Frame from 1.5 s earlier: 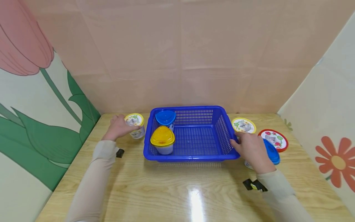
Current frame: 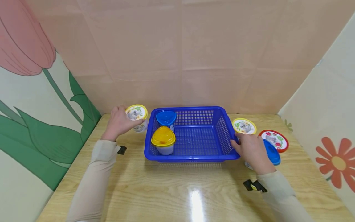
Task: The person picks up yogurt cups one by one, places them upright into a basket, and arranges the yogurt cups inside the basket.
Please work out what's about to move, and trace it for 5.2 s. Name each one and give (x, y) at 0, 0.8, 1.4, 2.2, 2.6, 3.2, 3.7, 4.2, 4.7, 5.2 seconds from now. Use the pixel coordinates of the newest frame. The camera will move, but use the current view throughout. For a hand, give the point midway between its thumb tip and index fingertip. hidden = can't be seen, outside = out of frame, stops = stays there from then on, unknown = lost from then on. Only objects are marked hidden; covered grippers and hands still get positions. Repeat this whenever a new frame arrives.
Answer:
white yogurt cup with round yellow-rimmed lid: (138, 117) (139, 114) (143, 112) (151, 108) (154, 108) (160, 105) (166, 106) (171, 108) (177, 110) (180, 110)
left hand: (141, 116) (142, 112) (146, 110) (155, 105) (159, 105) (164, 102) (169, 104) (176, 106) (182, 107) (185, 107)

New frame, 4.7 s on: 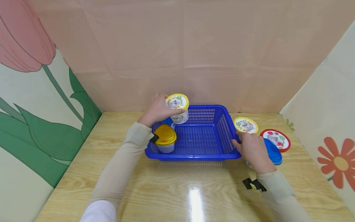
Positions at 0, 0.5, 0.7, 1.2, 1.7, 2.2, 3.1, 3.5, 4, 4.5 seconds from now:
white yogurt cup with round yellow-rimmed lid: (178, 108) (181, 109) (182, 110) (186, 113) (187, 117) (189, 118) (189, 121) stops
left hand: (183, 105) (187, 106) (188, 106) (191, 109) (193, 114) (194, 116) (196, 118) stops

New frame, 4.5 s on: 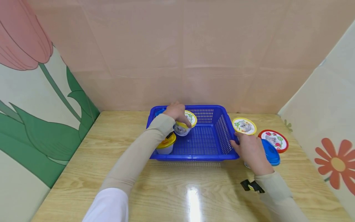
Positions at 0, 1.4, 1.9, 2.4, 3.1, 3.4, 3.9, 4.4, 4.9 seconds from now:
left hand: (194, 120) (191, 121) (191, 121) (193, 119) (186, 109) (171, 107) (153, 114) (153, 125) (155, 127)

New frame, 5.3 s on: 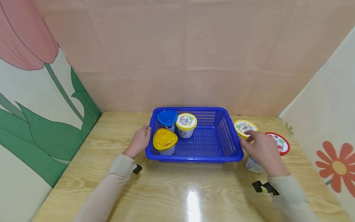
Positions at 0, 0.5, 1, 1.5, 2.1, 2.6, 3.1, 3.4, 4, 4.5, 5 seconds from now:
yogurt cup with blue triangular lid: (256, 165) (256, 165) (262, 159) (262, 159) (261, 159) (261, 159) (262, 159) (264, 158) (265, 148) (266, 140) (264, 131)
right hand: (249, 138) (261, 143) (273, 149) (272, 153) (272, 154) (273, 156) (275, 156) (277, 155) (277, 147) (277, 139) (276, 132)

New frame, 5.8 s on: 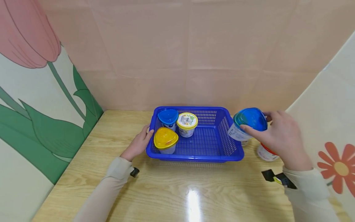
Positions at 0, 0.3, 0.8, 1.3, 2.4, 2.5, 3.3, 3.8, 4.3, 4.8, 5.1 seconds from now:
yogurt cup with blue triangular lid: (247, 124) (237, 123) (222, 125) (209, 130) (196, 136) (195, 137) (192, 139) stops
right hand: (259, 122) (248, 122) (232, 122) (219, 126) (204, 133) (203, 134) (201, 135) stops

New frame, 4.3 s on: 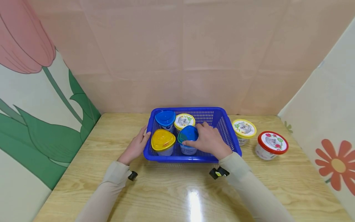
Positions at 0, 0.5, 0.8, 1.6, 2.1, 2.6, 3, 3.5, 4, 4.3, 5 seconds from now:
right hand: (196, 136) (196, 136) (196, 137) (197, 136) (201, 133) (226, 127) (246, 126) (252, 128) (253, 129) (252, 132) (252, 133)

